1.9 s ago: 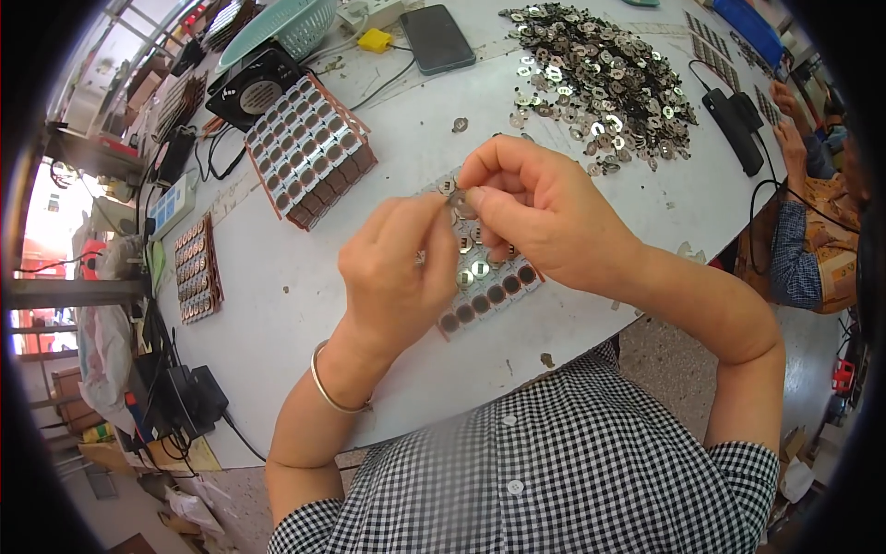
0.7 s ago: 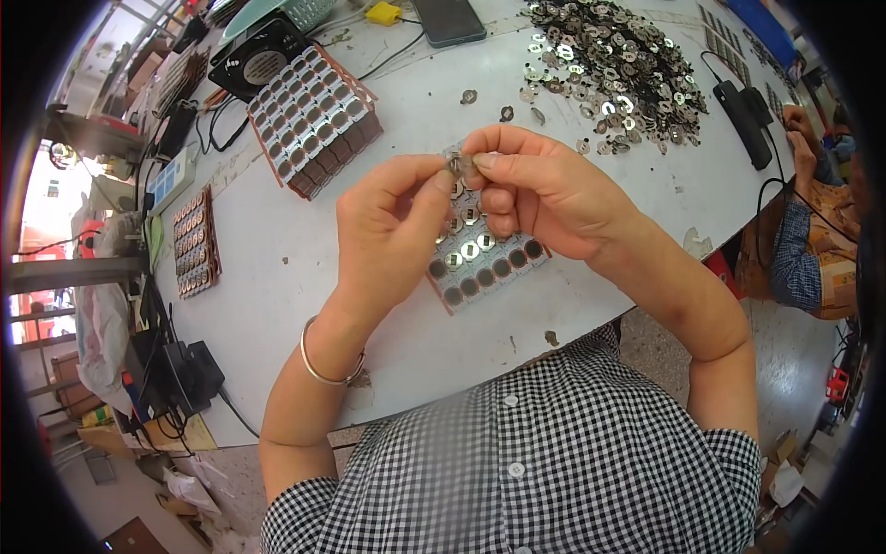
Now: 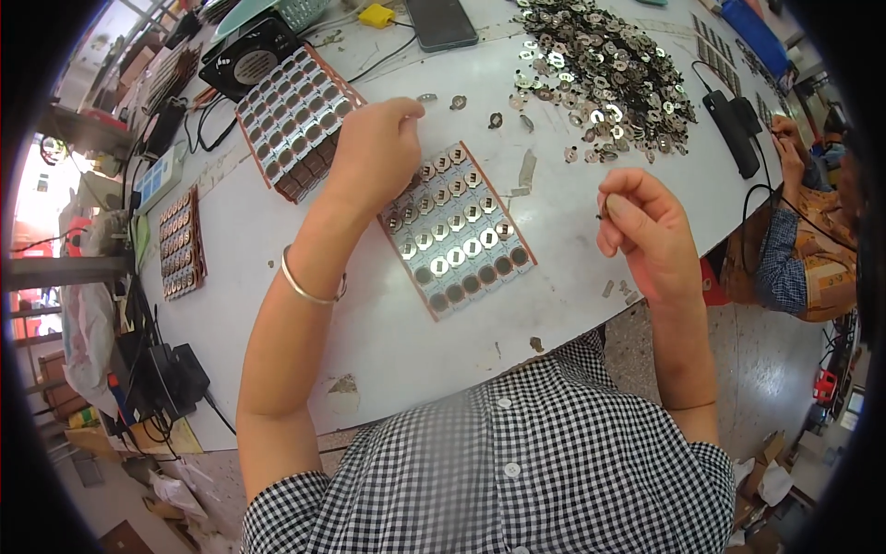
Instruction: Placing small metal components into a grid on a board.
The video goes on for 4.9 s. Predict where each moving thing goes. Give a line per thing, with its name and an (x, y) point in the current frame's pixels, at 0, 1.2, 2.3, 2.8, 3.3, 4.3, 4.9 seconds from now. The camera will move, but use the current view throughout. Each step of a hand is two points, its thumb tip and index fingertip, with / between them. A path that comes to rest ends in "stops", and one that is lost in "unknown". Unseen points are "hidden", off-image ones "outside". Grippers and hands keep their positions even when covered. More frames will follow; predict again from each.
small silver metal disc: (602, 211) (456, 260) (427, 274) (428, 277) (425, 280) hidden hidden
small silver metal disc: (426, 98) (467, 90) stops
small silver metal disc: (458, 102) (458, 102) (458, 102) (458, 102) (458, 102) (508, 230) (512, 271)
left hand: (409, 120)/(415, 114) (414, 240)/(407, 197) (419, 243)/(407, 201) unknown
right hand: (609, 199)/(597, 187) (468, 266)/(461, 260) (442, 281)/(431, 263) (441, 288)/(430, 265) (436, 294)/(426, 272) (517, 222)/(507, 218) (524, 269)/(516, 259)

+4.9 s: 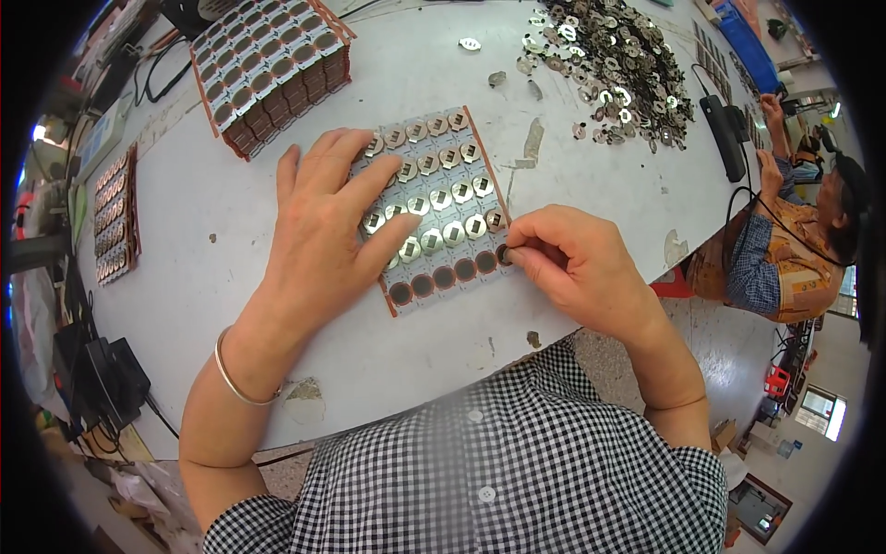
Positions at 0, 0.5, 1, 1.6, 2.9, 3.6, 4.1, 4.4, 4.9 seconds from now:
small silver metal disc: (497, 79) (497, 79) (497, 79) (497, 79) (499, 122) (481, 255) stops
right hand: (520, 251)/(513, 239) (522, 251)/(512, 241) (509, 250)/(502, 234) (506, 261)/(502, 234) (512, 123)/(508, 119) (496, 255)/(482, 243) (493, 265)/(490, 238) (492, 271)/(490, 241) (510, 69)/(506, 53)

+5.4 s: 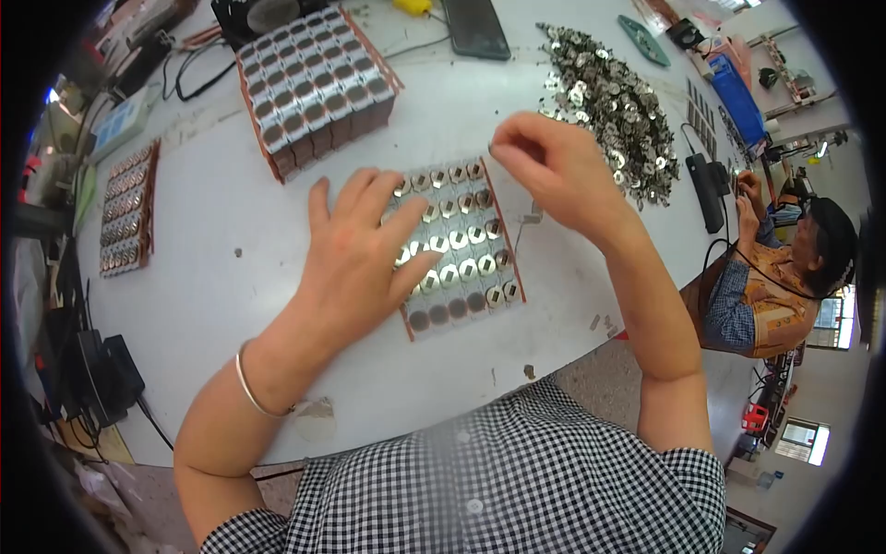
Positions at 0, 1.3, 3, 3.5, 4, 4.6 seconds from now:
small silver metal disc: (493, 148) (480, 296) (518, 289) stops
right hand: (500, 154)/(501, 151) (482, 307)/(483, 282) unknown

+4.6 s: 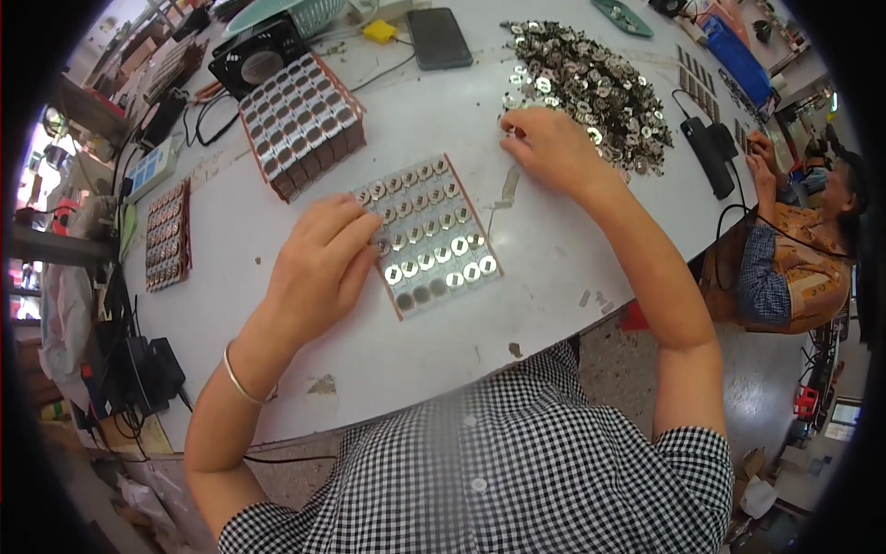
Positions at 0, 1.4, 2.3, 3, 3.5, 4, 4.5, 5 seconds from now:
small silver metal disc: (508, 133) (451, 260) stops
small silver metal disc: hidden hidden hidden hidden hidden hidden (538, 178) (481, 231)
left hand: (366, 250)/(374, 219) (437, 208)/(438, 172) (433, 210)/(437, 175) (437, 211)/(439, 174) (434, 218)/(438, 177) (453, 215)/(452, 171) (459, 211)/(453, 177) (437, 210)/(420, 166)
right hand: (508, 137)/(507, 122) (464, 264)/(459, 250) (455, 273)/(454, 257) (510, 130)/(504, 117) (526, 124)/(516, 113) (525, 126)/(522, 121) (545, 162)/(537, 166) (487, 239)/(478, 230)

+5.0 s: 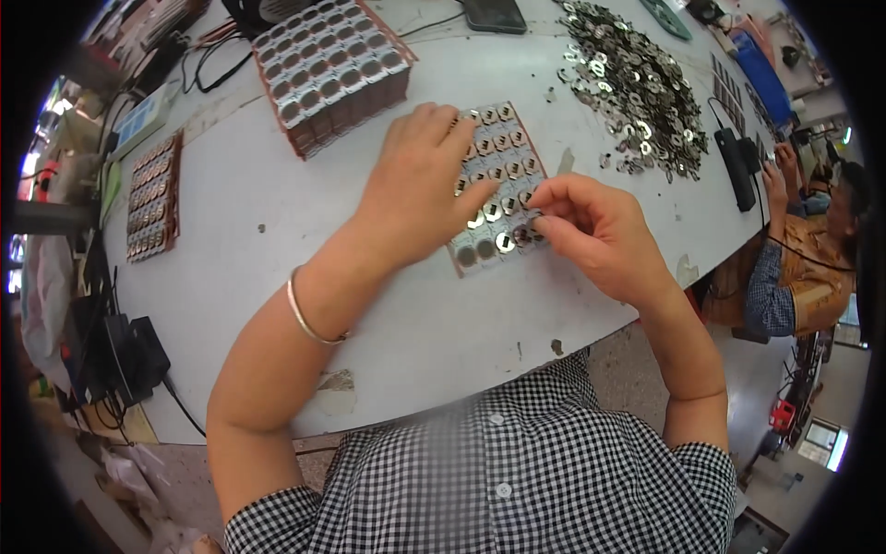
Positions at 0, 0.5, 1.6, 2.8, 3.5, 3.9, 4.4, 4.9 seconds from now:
small silver metal disc: (534, 213) (486, 253) stops
small silver metal disc: hidden hidden hidden (558, 101) (551, 115) (512, 209) (470, 257) (468, 256)
right hand: (541, 223)/(531, 211) (498, 250)/(493, 240) (494, 264)/(493, 239) (557, 78)/(557, 72) (553, 119)/(548, 106) (526, 202)/(519, 188) (484, 258)/(481, 251) (487, 267)/(473, 242)

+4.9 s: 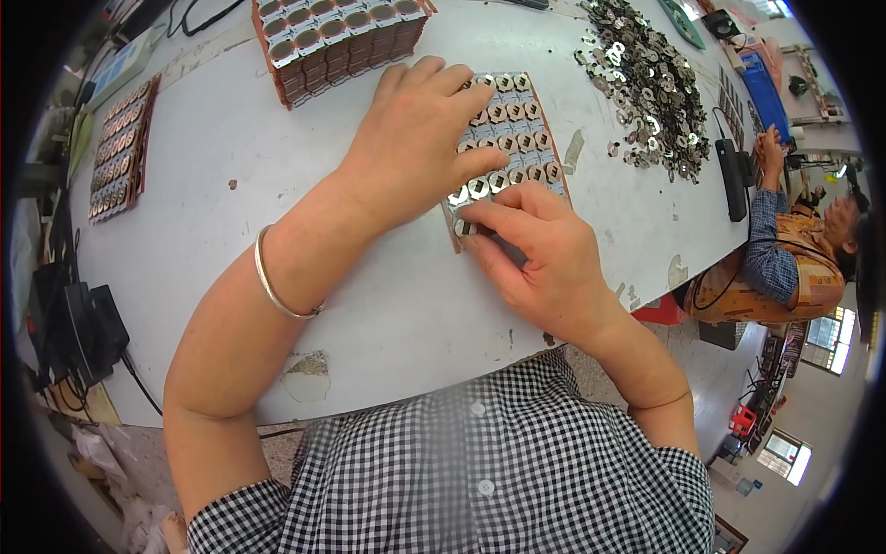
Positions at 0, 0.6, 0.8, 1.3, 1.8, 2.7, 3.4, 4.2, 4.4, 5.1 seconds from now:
grey grid board with orange edges: (496, 154) (496, 154) (496, 154) (496, 154) (494, 172) (625, 173) (463, 231) (108, 142) (118, 156) (114, 143)
small silver metal disc: hidden (615, 149) (615, 149) (607, 154) (598, 159) hidden (602, 146) stops
left hand: (494, 154)/(482, 104) (483, 156)/(478, 91) (475, 153)/(477, 94) (468, 163)/(482, 107) (475, 172)/(496, 115) (375, 291)/(276, 124) (381, 257)/(372, 183) (75, 142)/(84, 141) (92, 147)/(92, 150) (242, 65)/(187, 11)
right hand: (482, 241)/(470, 212) (467, 245)/(467, 222) (489, 238)/(488, 200) (615, 141)/(614, 130) (613, 160)/(612, 146) (615, 222)/(644, 187) (514, 267)/(512, 227) (503, 205)/(489, 182) (500, 200)/(489, 184) (491, 218)/(482, 200)

